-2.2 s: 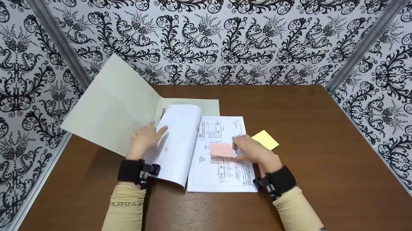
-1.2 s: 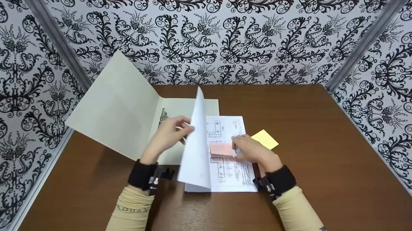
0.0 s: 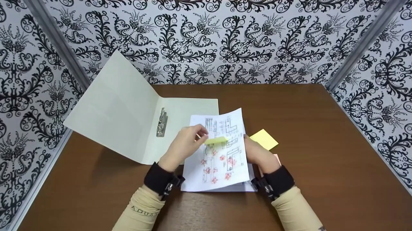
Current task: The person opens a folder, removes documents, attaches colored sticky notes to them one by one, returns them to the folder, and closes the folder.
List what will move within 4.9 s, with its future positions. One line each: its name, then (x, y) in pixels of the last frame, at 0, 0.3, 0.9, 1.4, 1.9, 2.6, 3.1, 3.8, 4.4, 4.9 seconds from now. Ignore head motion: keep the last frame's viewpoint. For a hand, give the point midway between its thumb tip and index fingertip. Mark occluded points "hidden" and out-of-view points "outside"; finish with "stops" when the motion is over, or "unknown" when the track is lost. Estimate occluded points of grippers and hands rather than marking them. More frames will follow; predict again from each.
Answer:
stack of printed documents with sticky notes: (218, 152) (217, 152) (219, 154) (220, 153) (220, 153) (223, 152) (226, 152) (221, 150) (219, 148) (215, 135)
left hand: (209, 137) (196, 141) (197, 149) (197, 141) (195, 135) (199, 135) (205, 139) (205, 134) (201, 134) (194, 126)

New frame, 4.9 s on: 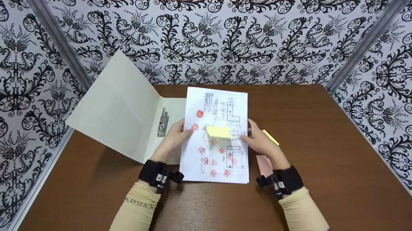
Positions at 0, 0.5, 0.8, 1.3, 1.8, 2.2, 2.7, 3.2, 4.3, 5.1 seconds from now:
stack of printed documents with sticky notes: (216, 135) (209, 132) (209, 132) (206, 133) (196, 130) (191, 129) (189, 130) (189, 129) (201, 133) (201, 133)
left hand: (195, 126) (186, 120) (180, 120) (158, 112) (160, 129) (159, 133) (160, 133) (160, 138) (172, 131) (171, 116)
right hand: (245, 129) (236, 136) (234, 135) (231, 137) (221, 133) (216, 131) (213, 129) (215, 126) (227, 130) (226, 132)

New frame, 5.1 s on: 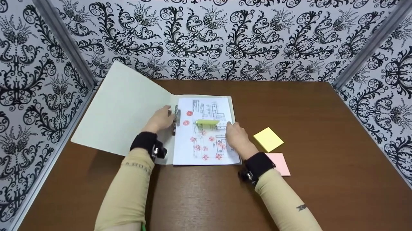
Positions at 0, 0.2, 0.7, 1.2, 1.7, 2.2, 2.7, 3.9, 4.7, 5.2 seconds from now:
left hand: (174, 112) (174, 109) (175, 106) (172, 122) (172, 125) (171, 121) (171, 121) (171, 122) (171, 132) (173, 139)
right hand: (229, 129) (229, 129) (230, 129) (230, 129) (229, 131) (226, 137) (216, 155) stops

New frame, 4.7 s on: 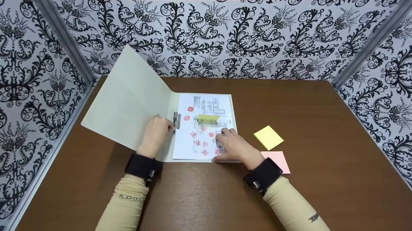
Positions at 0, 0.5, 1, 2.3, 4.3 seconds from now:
pale green clip folder: (158, 110) (158, 110) (158, 110) (159, 116) (206, 119)
left hand: (171, 130) (173, 136) (174, 136) (96, 100) (196, 137)
right hand: (216, 153) (217, 153) (217, 153) (222, 148) (227, 127)

